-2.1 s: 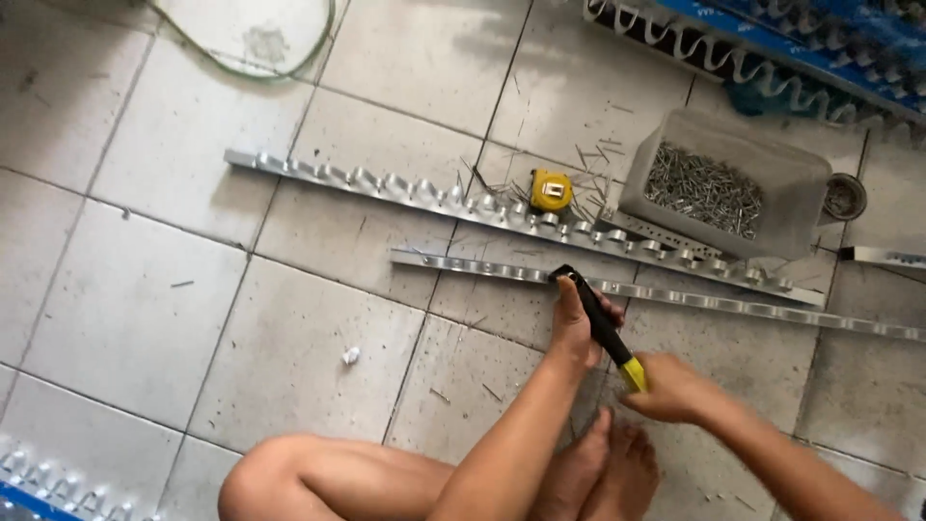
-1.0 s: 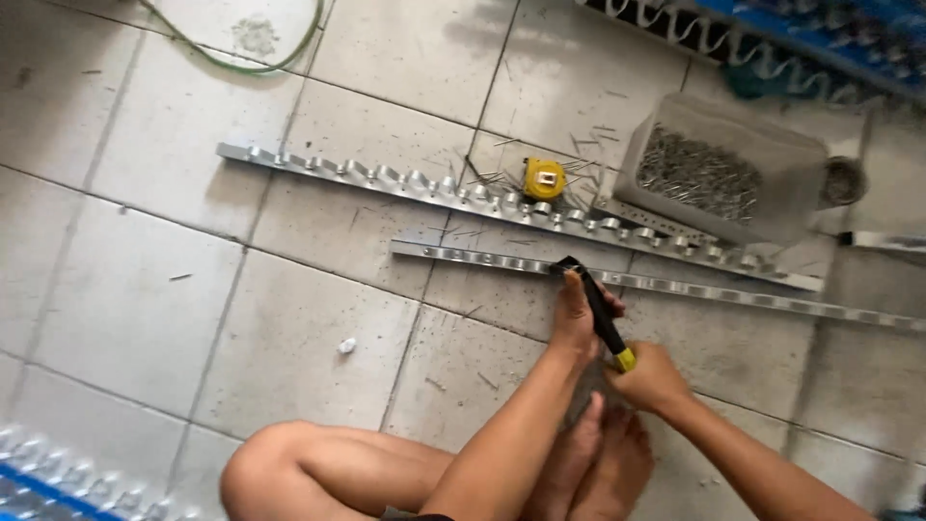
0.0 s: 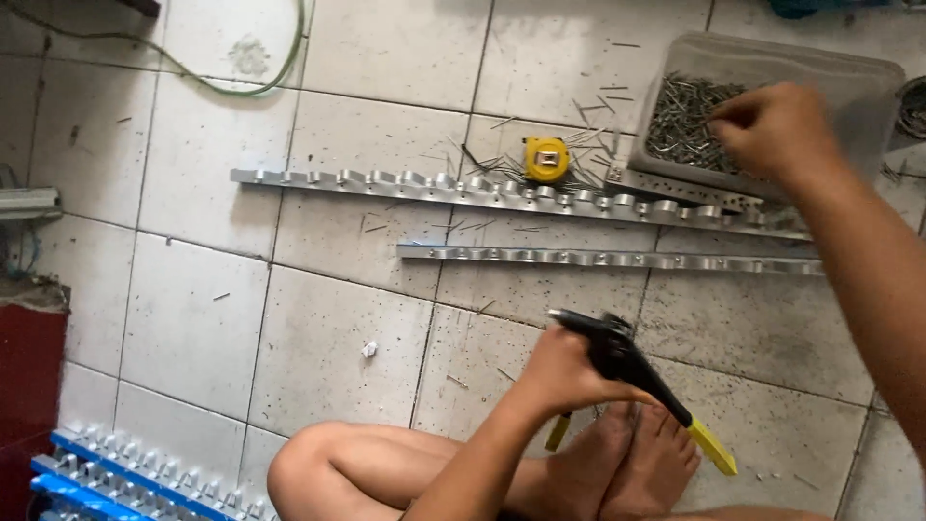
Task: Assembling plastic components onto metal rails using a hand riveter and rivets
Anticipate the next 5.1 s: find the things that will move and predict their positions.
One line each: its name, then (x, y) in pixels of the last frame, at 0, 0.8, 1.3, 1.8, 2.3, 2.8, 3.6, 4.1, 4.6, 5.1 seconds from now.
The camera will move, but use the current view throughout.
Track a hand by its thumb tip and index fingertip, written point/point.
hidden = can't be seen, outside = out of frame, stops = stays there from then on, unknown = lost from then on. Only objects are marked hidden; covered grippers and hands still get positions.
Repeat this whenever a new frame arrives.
black hand riveter with yellow grips: (637, 372) (658, 373) (606, 304) (583, 294) (593, 287) (615, 284) (623, 301) (607, 303) (608, 306) (574, 295)
metal rail with wavy clips: (658, 260) (658, 260) (658, 260) (662, 251) (675, 253) (703, 248) (697, 255) (674, 253) (672, 257) (665, 254)
left hand: (651, 402)/(630, 365) (636, 390)/(640, 355) (637, 329)/(628, 303) (566, 264)/(577, 250) (550, 253)/(576, 246) (588, 232)/(613, 254) (573, 248)/(613, 268) (548, 262)/(591, 266) (574, 270)/(594, 278) (582, 314)/(564, 280)
right hand: (722, 132)/(718, 122) (635, 304)/(626, 295) (697, 344)/(641, 245) (607, 362)/(617, 348) (642, 350)/(658, 325) (635, 339)/(652, 353) (644, 375)/(664, 367) (655, 375)/(662, 373) (637, 369)/(650, 365) (695, 176)/(693, 168)

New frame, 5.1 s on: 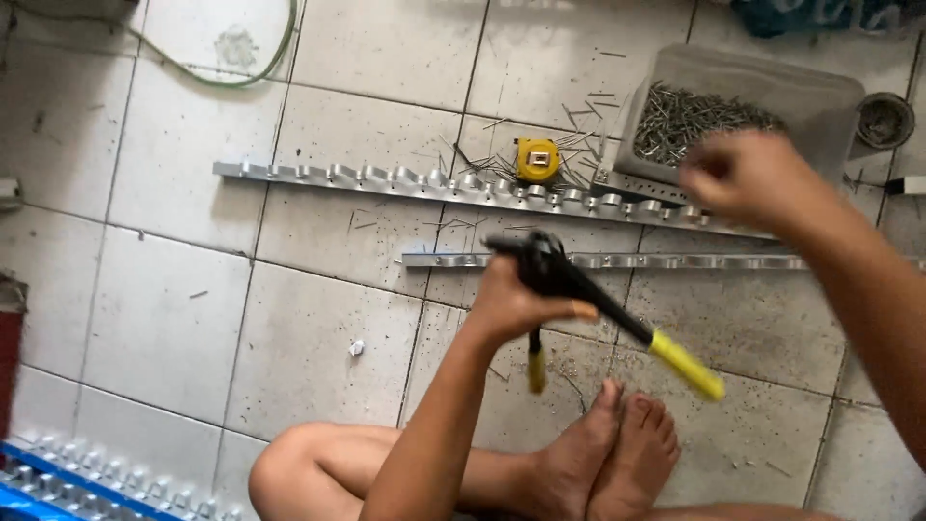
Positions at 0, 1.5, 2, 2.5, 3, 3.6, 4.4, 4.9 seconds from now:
black hand riveter with yellow grips: (579, 294) (655, 388) (573, 303) (563, 301) (578, 295) (593, 295) (609, 306) (617, 304)
metal rail with wavy clips: (658, 260) (658, 260) (658, 260) (638, 268) (635, 272) (632, 259) (602, 262) (580, 276)
left hand: (587, 312)/(569, 279) (639, 410)/(646, 372) (551, 254)/(556, 278) (533, 269)/(545, 269) (536, 261)/(561, 265) (543, 251)/(586, 270) (555, 268)/(600, 280) (606, 283)/(601, 277)
right hand: (691, 186)/(688, 179) (638, 332)/(649, 331) (587, 382)/(593, 355) (591, 363)/(599, 350) (604, 353)/(620, 351) (618, 364)/(633, 351) (625, 377)/(647, 363) (671, 374)/(668, 352)

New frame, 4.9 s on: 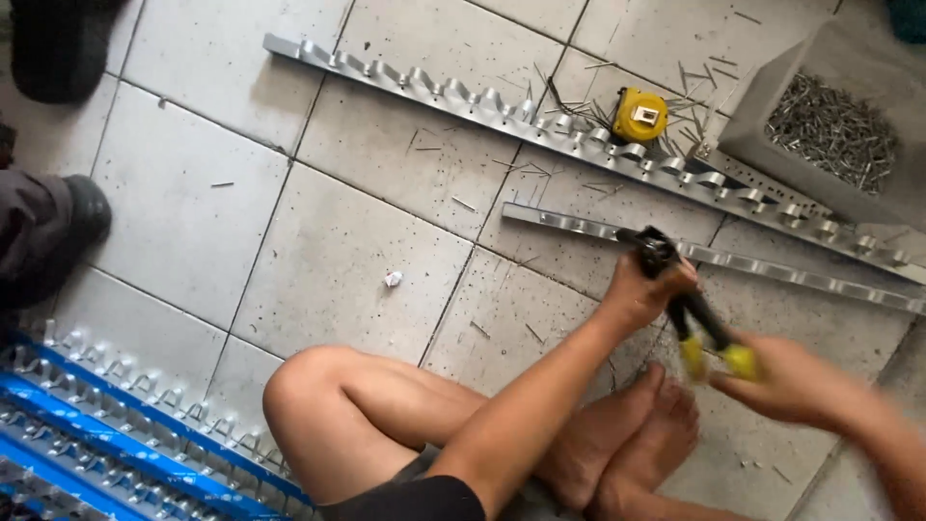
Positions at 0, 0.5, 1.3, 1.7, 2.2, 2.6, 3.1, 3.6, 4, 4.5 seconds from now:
black hand riveter with yellow grips: (687, 301) (585, 315) (701, 335) (735, 353) (687, 285) (629, 291) (634, 288) (633, 275) (644, 281) (645, 280)
metal rail with wavy clips: (723, 260) (723, 260) (723, 260) (723, 260) (723, 260) (677, 257) (680, 260) (697, 264) (730, 272) (736, 261)
small silver rivet: hidden hidden (730, 249) (732, 304) (597, 217) hidden hidden hidden hidden hidden
left hand: (694, 277)/(683, 269) (587, 333)/(562, 293) (707, 380)/(686, 329) (709, 380)/(707, 341) (712, 256)/(695, 269) (554, 261)/(552, 216) (560, 236)/(562, 220) (558, 254)/(526, 210) (618, 229)/(650, 263) (590, 230)/(641, 259)
right hand: (722, 383)/(720, 360) (656, 192)/(650, 188) (744, 283)/(729, 255) (753, 310)/(737, 298) (692, 400)/(656, 317) (658, 318)/(653, 310) (657, 311)/(653, 311) (655, 299)/(671, 324) (645, 339)/(663, 339) (660, 340)/(668, 330)

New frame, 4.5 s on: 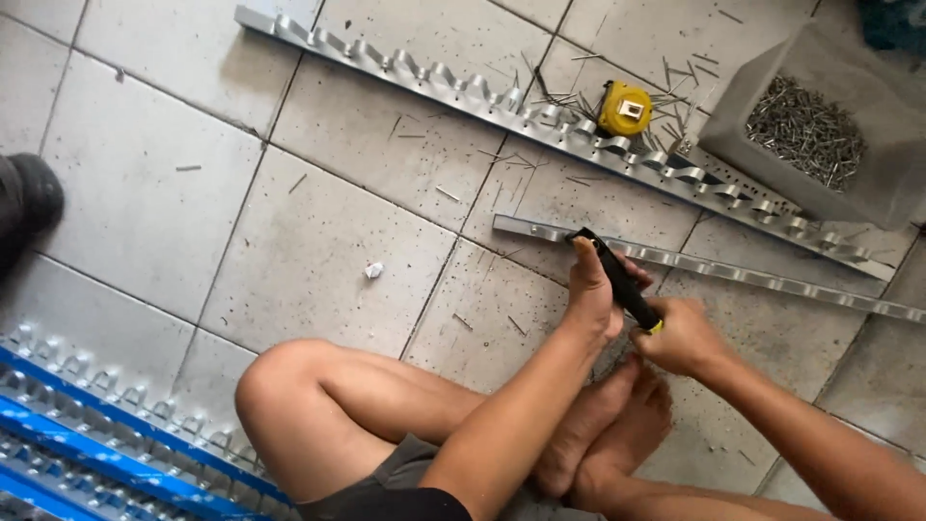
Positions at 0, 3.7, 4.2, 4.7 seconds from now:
black hand riveter with yellow grips: (622, 285) hidden hidden (644, 260)
metal rail with wavy clips: (709, 268) hidden outside hidden

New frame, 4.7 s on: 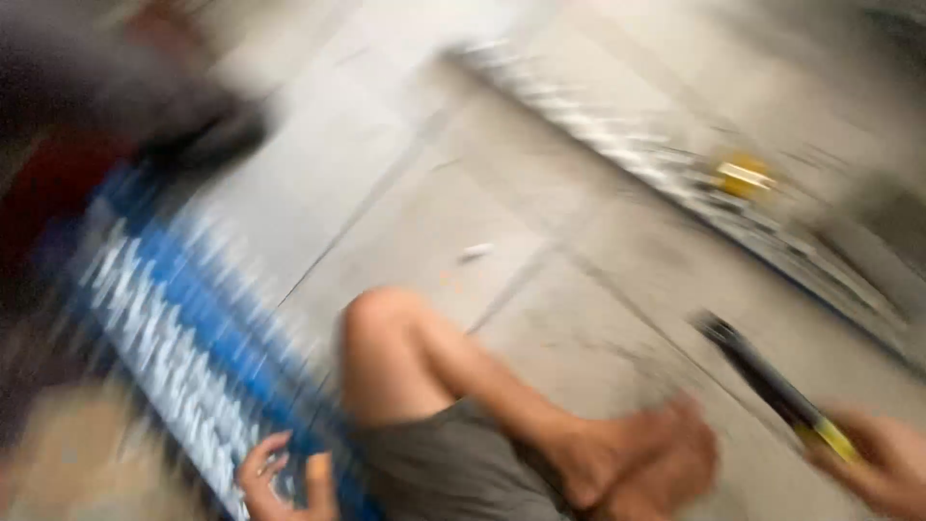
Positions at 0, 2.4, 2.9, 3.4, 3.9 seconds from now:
black hand riveter with yellow grips: (774, 388) hidden hidden (523, 347) (519, 420)
metal rail with wavy clips: hidden outside outside (822, 391) (785, 389)
right hand: (815, 462)/(807, 435) (925, 362)/outside outside (786, 349)/(764, 333) (742, 372)/(738, 328)

